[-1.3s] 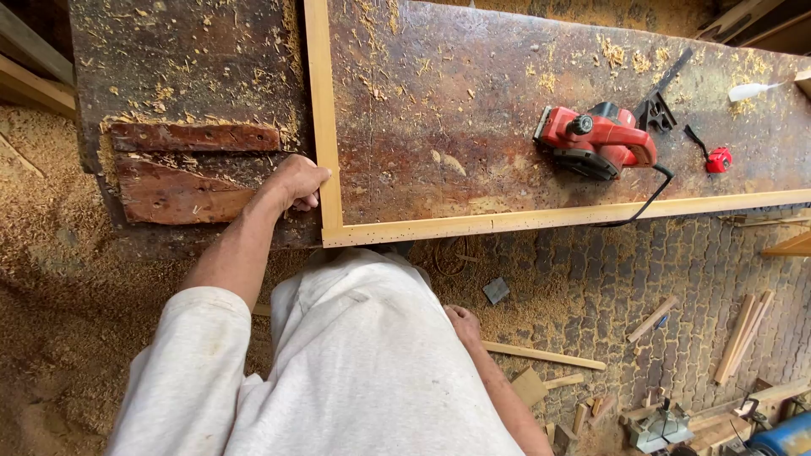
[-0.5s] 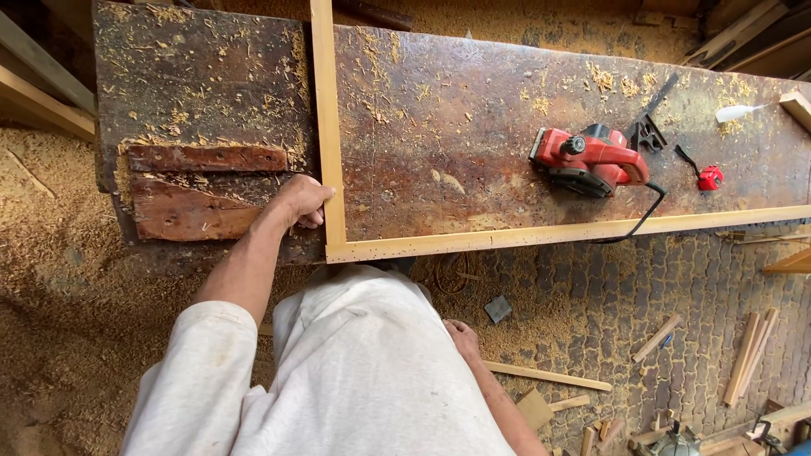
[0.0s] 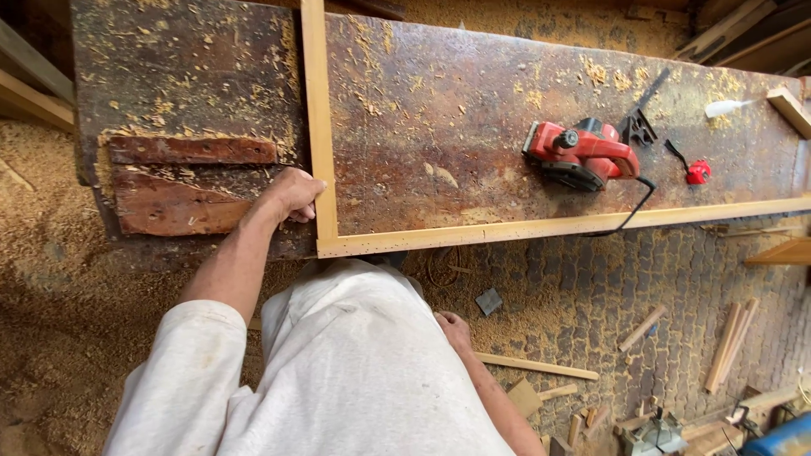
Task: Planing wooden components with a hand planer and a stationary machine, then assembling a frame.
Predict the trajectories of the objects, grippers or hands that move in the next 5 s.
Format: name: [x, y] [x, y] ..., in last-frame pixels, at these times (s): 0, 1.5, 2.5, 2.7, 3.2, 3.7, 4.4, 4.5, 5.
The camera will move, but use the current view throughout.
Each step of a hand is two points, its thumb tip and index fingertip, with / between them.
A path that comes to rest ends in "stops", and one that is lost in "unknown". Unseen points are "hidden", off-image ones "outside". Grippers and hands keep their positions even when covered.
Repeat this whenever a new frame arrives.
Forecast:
short light wooden strip: [316, 73] [316, 90] [315, 61] [313, 54] [310, 67] stops
left hand: [322, 184]/[322, 193] [330, 153]/[317, 163] [335, 152]/[322, 161] [333, 148]/[321, 159] [311, 236]/[298, 259] [261, 337]/[240, 328] [156, 290]/[149, 276] [130, 273]/[132, 270] [97, 153]/[112, 173]
right hand: [438, 316]/[441, 316] [338, 259]/[339, 232] [379, 264]/[391, 234] [419, 288]/[434, 266] [433, 349]/[442, 346] [396, 382]/[402, 376] [313, 376]/[322, 368] [307, 353]/[319, 347] [303, 386]/[307, 384]

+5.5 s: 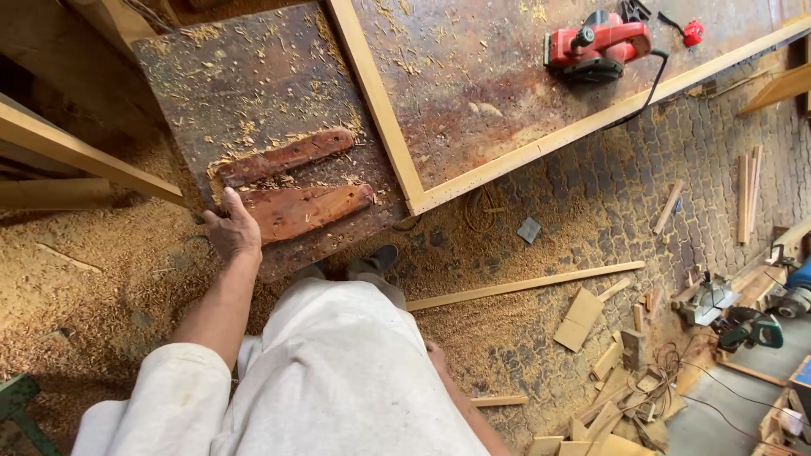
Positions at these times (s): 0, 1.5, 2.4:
left hand: [228, 188]/[217, 204] [185, 201]/[210, 226] [187, 204]/[215, 228]
right hand: [416, 347]/[418, 342] [447, 152]/[454, 139] [439, 160]/[450, 139]

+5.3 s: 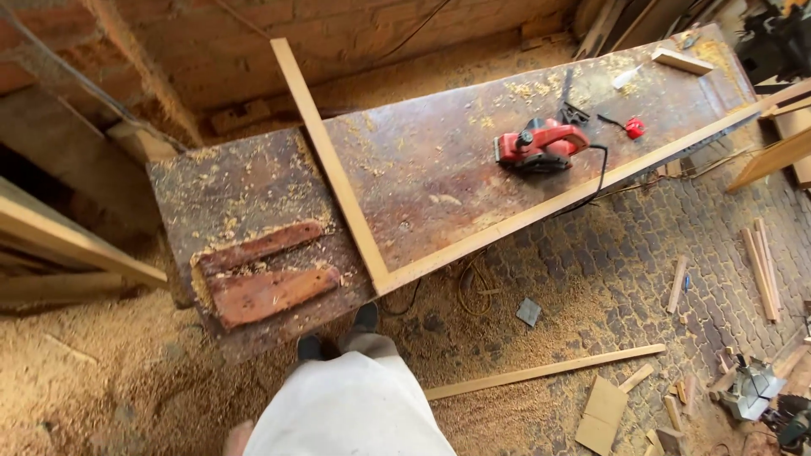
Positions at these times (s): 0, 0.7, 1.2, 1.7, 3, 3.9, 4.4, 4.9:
short light wooden strip: [329, 158] [329, 158] [329, 158] [329, 158] [331, 153] [383, 126] stops
left hand: [242, 422]/[222, 435] [274, 372]/[255, 373] [256, 390]/[238, 397] [312, 350]/[310, 356] [370, 406]/[360, 421] [361, 375]/[347, 387] [334, 345]/[315, 353] [334, 347]/[315, 346]
right hand: [423, 424]/[426, 411] [420, 360]/[426, 355] [434, 320]/[438, 311] [451, 235]/[450, 220] [369, 214]/[357, 182] [408, 197]/[408, 162] [474, 222]/[480, 201] [474, 359]/[474, 349]

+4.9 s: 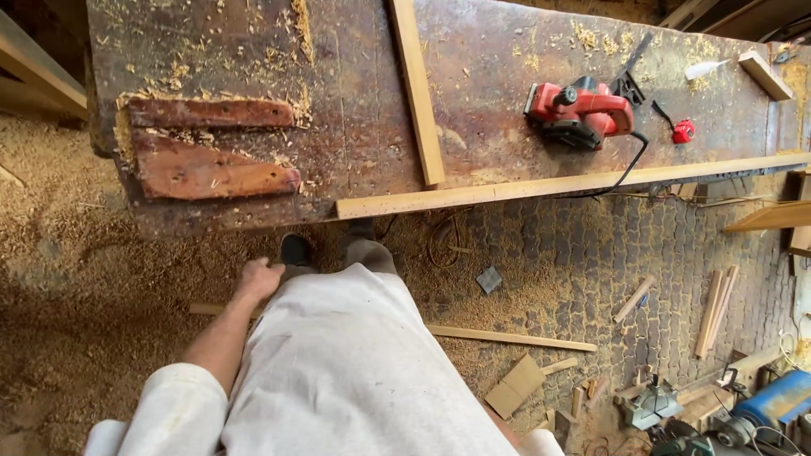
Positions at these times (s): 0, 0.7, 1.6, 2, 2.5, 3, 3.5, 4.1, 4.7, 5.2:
left hand: [282, 264]/[263, 256] [241, 296]/[223, 289] [292, 309]/[271, 310] [292, 300]/[271, 302] [279, 291]/[259, 288] [288, 290]/[267, 285] [291, 295]/[269, 292] [315, 283]/[304, 292] [312, 285]/[296, 288] [297, 272]/[279, 271]
right hand: [421, 320]/[425, 309] [415, 281]/[420, 273] [402, 235]/[401, 223] [414, 249]/[415, 239] [438, 289]/[441, 287] [436, 276]/[438, 273] [436, 269]/[437, 268] [439, 260]/[442, 257] [470, 252]/[448, 240] [425, 235]/[422, 226]

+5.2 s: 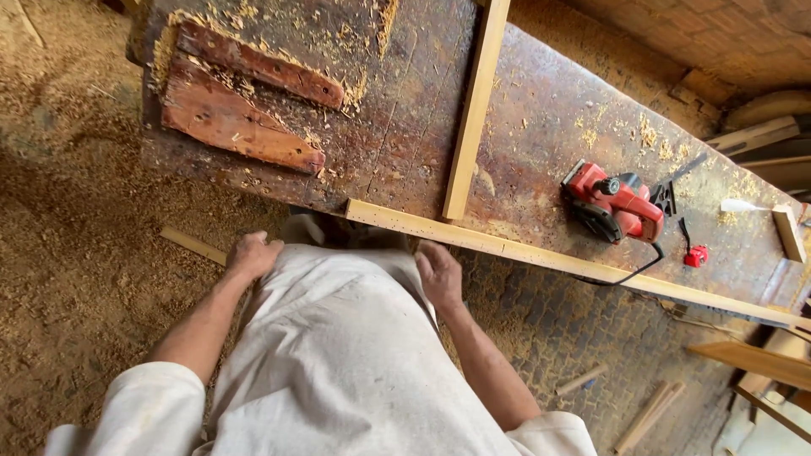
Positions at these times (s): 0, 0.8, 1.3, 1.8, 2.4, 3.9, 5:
short light wooden strip: [483, 71] [488, 58] [492, 56] [485, 61] [431, 43] [418, 60] [403, 57]
long light wooden strip: [608, 274] [608, 274] [606, 272] [653, 288] [645, 282] [609, 261] [617, 261]
left hand: [280, 242]/[263, 233] [385, 251]/[370, 265] [397, 208]/[389, 221] [404, 216]/[399, 219] [412, 203]/[383, 229] [400, 138]/[383, 134] [393, 134]/[372, 136]
right hand: [419, 257]/[420, 247] [454, 156]/[481, 127] [428, 145]/[465, 116] [408, 135]/[455, 112] [370, 136]/[423, 102] [368, 222]/[383, 191] [364, 218]/[379, 191]

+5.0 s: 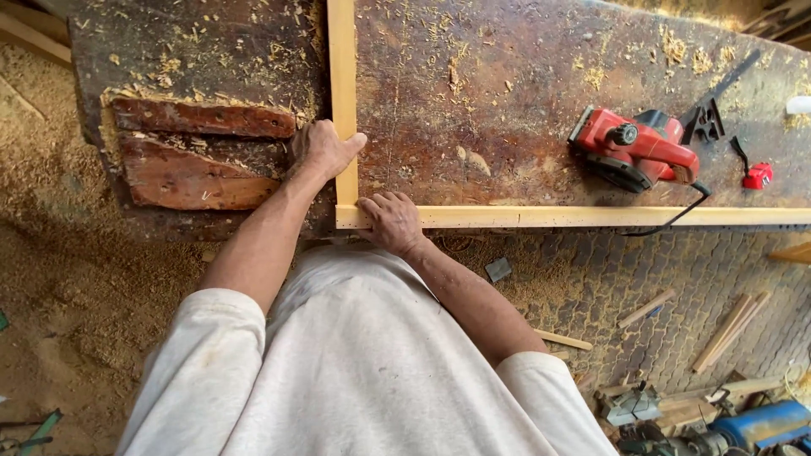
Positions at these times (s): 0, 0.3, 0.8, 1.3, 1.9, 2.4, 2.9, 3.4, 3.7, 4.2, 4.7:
short light wooden strip: [342, 56] [342, 36] [342, 36] [342, 36] [342, 36] [345, 42] [353, 43] [350, 48] [346, 50] [338, 27] [338, 27]
long light wooden strip: [646, 215] [653, 219] [641, 233] [639, 235] [639, 226] [651, 222] [647, 222] [644, 222] [640, 225] [621, 240] [599, 256]
left hand: [360, 140]/[338, 148] [299, 168]/[294, 187] [239, 190]/[247, 204] [239, 191]/[245, 205] [349, 167]/[316, 159] [351, 177]/[340, 176] [350, 172]/[339, 181] [358, 165]/[344, 171] [357, 161]/[343, 170] [300, 241]/[290, 261] [305, 257]/[295, 275]
right hand: [353, 233]/[362, 200] [354, 231]/[365, 201] [354, 232]/[364, 200] [353, 233]/[366, 202] [359, 234]/[363, 203] [362, 237]/[362, 207] [361, 245]/[355, 207] [346, 242]/[361, 209] [352, 242]/[362, 210] [344, 239]/[354, 193] [338, 214]/[357, 224]

